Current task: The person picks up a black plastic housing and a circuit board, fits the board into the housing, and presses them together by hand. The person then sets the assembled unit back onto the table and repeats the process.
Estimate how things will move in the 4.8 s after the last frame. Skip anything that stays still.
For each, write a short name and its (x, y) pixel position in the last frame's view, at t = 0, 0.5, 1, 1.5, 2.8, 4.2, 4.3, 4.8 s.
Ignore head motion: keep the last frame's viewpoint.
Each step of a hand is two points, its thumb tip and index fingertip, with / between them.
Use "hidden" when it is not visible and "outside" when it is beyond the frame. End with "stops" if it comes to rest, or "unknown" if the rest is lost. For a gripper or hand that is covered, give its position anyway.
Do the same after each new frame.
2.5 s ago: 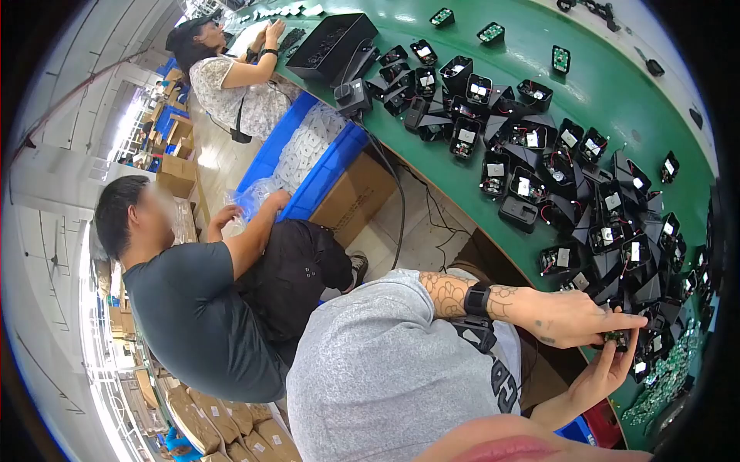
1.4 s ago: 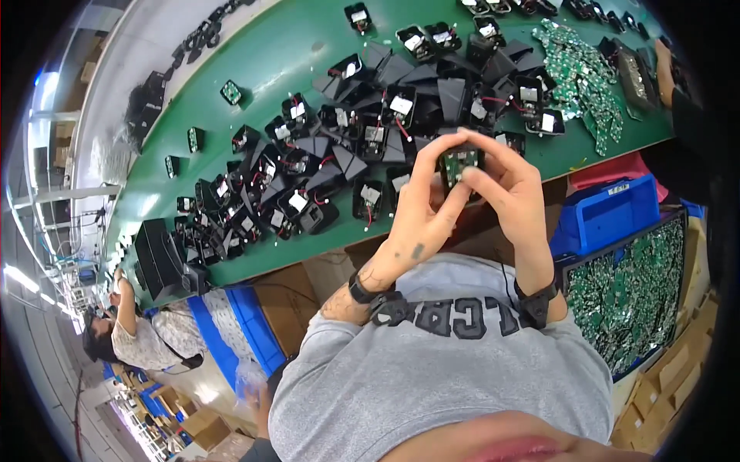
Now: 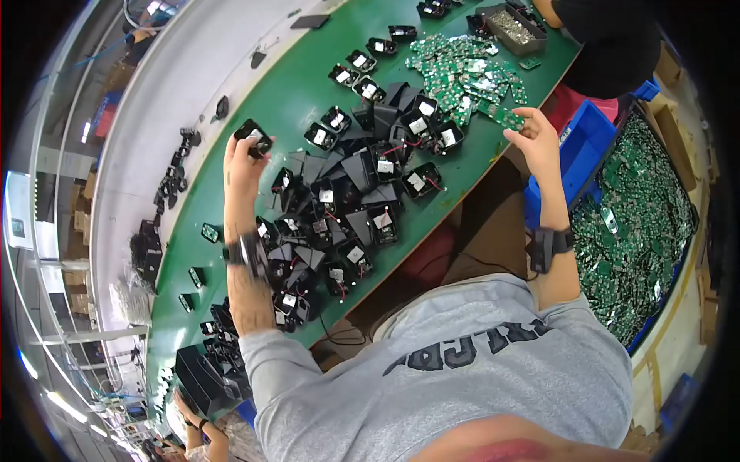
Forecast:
black housing with circuit board: (253, 139) (223, 211) stops
black plastic housing: hidden hidden hidden hidden (395, 248) (421, 235) (422, 235) (411, 225)
green circuit board: (504, 117) (420, 217) (401, 222) (431, 208) (453, 237) (423, 235) (423, 235) (416, 221)
left hand: (255, 139)/(252, 129) (429, 235)/(415, 224) (416, 233)/(409, 225) (424, 250)/(421, 240) (398, 251)/(384, 217) (423, 252)/(410, 206) (425, 252)/(410, 206) (421, 241)/(396, 198)
right hand: (508, 138)/(514, 116) (439, 230)/(428, 211) (434, 232)/(415, 222) (461, 208)/(447, 196) (450, 217)/(443, 207) (424, 220)/(417, 208) (424, 221)/(416, 208) (428, 226)/(421, 217)

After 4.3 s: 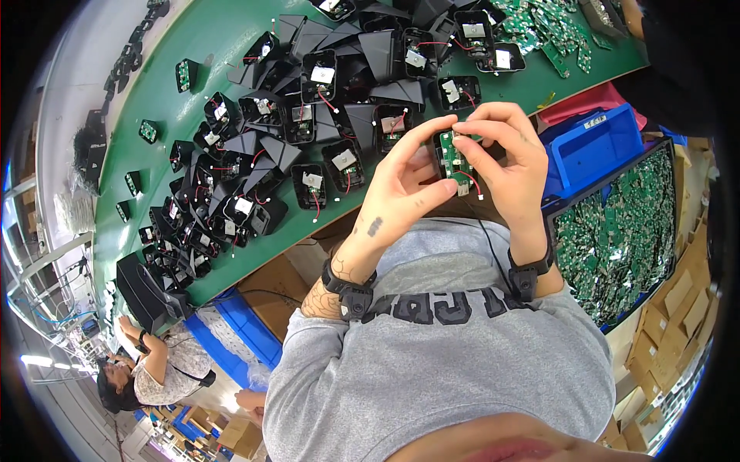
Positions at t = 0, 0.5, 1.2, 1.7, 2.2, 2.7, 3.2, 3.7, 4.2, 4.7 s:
black plastic housing: (453, 159) (445, 142) (412, 126) (424, 139) (434, 141) (438, 148) (440, 149) (440, 143) (443, 147) (447, 147)
green circuit board: (456, 161) (455, 141) (436, 130) (451, 144) (445, 140) (456, 145) (449, 153) (443, 142) stops
left hand: (453, 183)/(448, 119) (452, 168)/(434, 103) (430, 153)/(413, 103) (428, 165)/(442, 121) (436, 167)/(428, 109) (440, 165)/(425, 97) (432, 155)/(429, 98) (445, 165)/(419, 93) (447, 162)/(420, 95) (447, 168)/(427, 105)
right hand: (462, 143)/(461, 124) (468, 152)/(466, 139) (442, 153)/(439, 151) (450, 157)/(445, 163) (454, 148)/(460, 132) (471, 129)/(467, 118) (462, 141)/(467, 127) (467, 137)/(472, 119) (455, 138)/(449, 112) (457, 138)/(449, 113)

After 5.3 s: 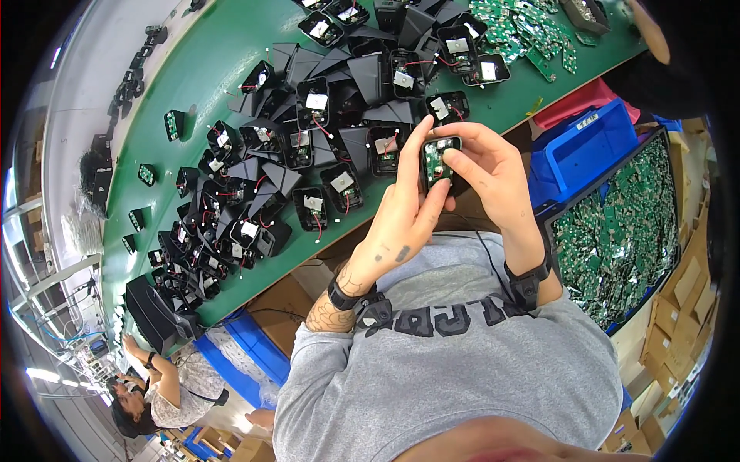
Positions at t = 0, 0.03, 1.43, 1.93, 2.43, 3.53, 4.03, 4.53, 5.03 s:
black plastic housing: (441, 163) (440, 162) hidden hidden (211, 78) stops
green circuit board: (439, 162) (439, 161) hidden hidden (212, 78) stops
black plastic housing: hidden hidden (309, 5) outside (396, 142) (409, 144) (420, 149) (412, 151) (418, 147)
green circuit board: hidden hidden hidden (515, 96) (443, 151) (439, 152) (431, 145) (423, 149) (432, 147)
left hand: (444, 193)/(418, 127) (444, 190)/(418, 124) (269, 14)/(250, 20) outside (410, 143)/(389, 102) (423, 156)/(403, 116) (440, 171)/(416, 114) (427, 164)/(404, 114) (423, 162)/(406, 107)
right hand: (450, 152)/(438, 130) (450, 153)/(438, 130) (563, 72)/(563, 68) (526, 109)/(517, 99) (458, 157)/(450, 144) (451, 160)/(449, 148) (447, 167)/(446, 150) (448, 170)/(438, 166) (451, 162)/(448, 153)

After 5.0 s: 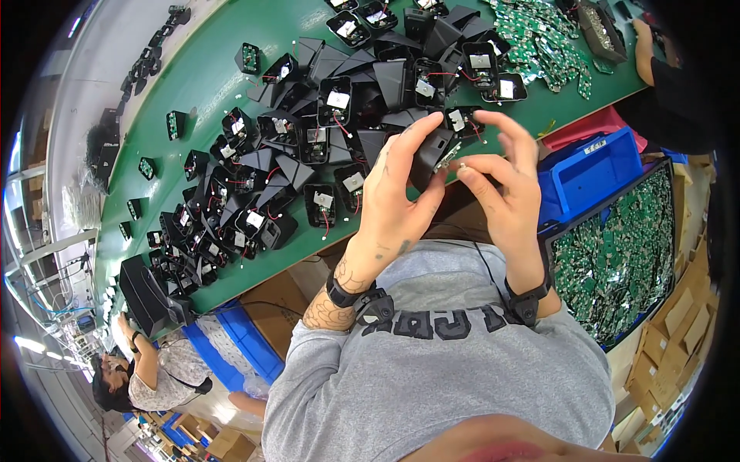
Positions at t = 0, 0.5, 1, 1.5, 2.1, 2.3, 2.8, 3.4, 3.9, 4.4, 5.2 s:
black plastic housing: (434, 156) (437, 162) (439, 168) (444, 182) (426, 175) (434, 169) (448, 174) (449, 179) (444, 157) (256, 51) hidden
green circuit board: (447, 157) (451, 162) (454, 169) (460, 178) (456, 174) (441, 178) (449, 173) (448, 178) (443, 164) (256, 47) hidden
left hand: (437, 171)/(427, 116) (437, 176)/(435, 121) (438, 187)/(444, 132) (442, 194)/(452, 142) (438, 187)/(425, 126) (430, 176)/(432, 130) (454, 195)/(434, 126) (457, 196)/(442, 126) (436, 175)/(434, 123) (264, 49)/(250, 37) (317, 30)/(312, 8)
right hand: (464, 173)/(462, 164) (457, 184)/(462, 184) (455, 186)/(452, 191) (451, 189)/(452, 179) (471, 170)/(466, 177) (457, 178)/(457, 180) (462, 184)/(469, 184) (455, 179)/(447, 141) (461, 159)/(460, 123) (517, 54)/(529, 59) (515, 152)/(512, 122)

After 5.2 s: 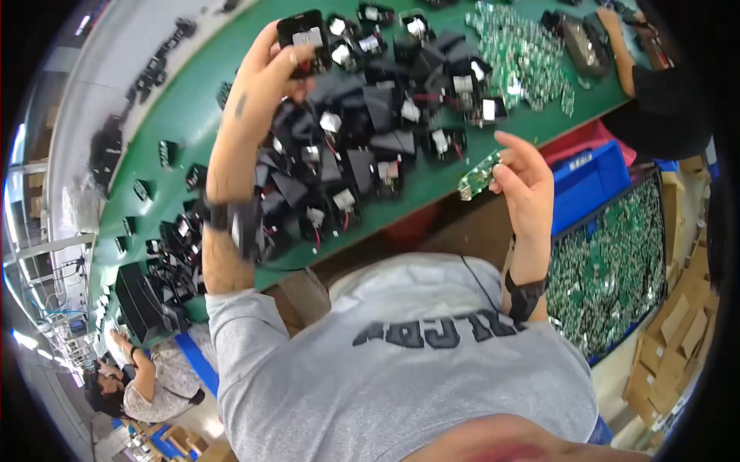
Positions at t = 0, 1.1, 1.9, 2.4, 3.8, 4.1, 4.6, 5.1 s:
black plastic housing: (303, 42) (408, 192) (392, 176) (397, 173) (417, 184) (417, 182) (418, 182) (421, 188)
green circuit board: (480, 174) (418, 193) (406, 173) (420, 177) (422, 201) (424, 194) (420, 182) (422, 187)
left hand: (312, 57)/(309, 36) (422, 212)/(412, 161) (410, 192)/(387, 151) (410, 195)/(402, 163) (414, 196)/(422, 161) (415, 206)/(414, 155) (425, 206)/(410, 152) (439, 213)/(401, 148)
right hand: (494, 168)/(492, 140) (437, 185)/(436, 164) (424, 189)/(421, 178) (424, 194)/(419, 194) (436, 194)/(440, 176) (436, 189)/(442, 168) (430, 183)/(422, 151) (431, 182)/(425, 154)

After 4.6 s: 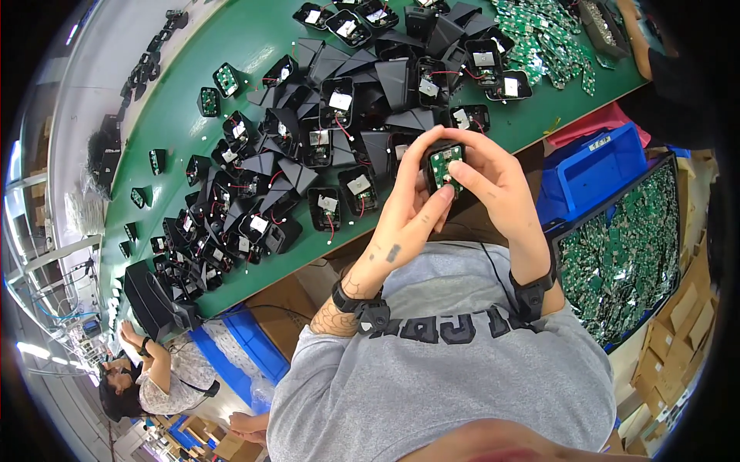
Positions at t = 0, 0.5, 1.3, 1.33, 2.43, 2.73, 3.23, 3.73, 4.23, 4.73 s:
black plastic housing: (444, 166) (448, 173) (454, 179) (454, 179) (295, 80) (235, 56) (234, 67) stops
green circuit board: (446, 166) (449, 172) (454, 179) (454, 179) (295, 78) (236, 51) (235, 66) stops
black plastic housing: (312, 16) (312, 16) (312, 16) (312, 16) (312, 16) (312, 16) (280, 25) (426, 126) (421, 150) (442, 174)
green circuit board: hidden hidden hidden hidden hidden hidden (566, 73) (480, 140) (467, 157) (455, 186)
left hand: (449, 192)/(430, 131) (463, 198)/(421, 127) (456, 208)/(418, 130) (457, 209)/(421, 132) (317, 114)/(279, 62) (250, 62)/(230, 53) (300, 29)/(280, 30) (393, 125)/(391, 84) (412, 154)/(414, 116) (442, 162)/(445, 145)
right hand: (454, 167)/(445, 131) (456, 165)/(447, 134) (460, 174)/(449, 139) (460, 175)/(449, 141) (541, 94)/(540, 86) (530, 71)/(542, 77) (569, 75)/(576, 68) (484, 147)/(468, 139) (464, 165)/(449, 159) (465, 160)/(462, 144)

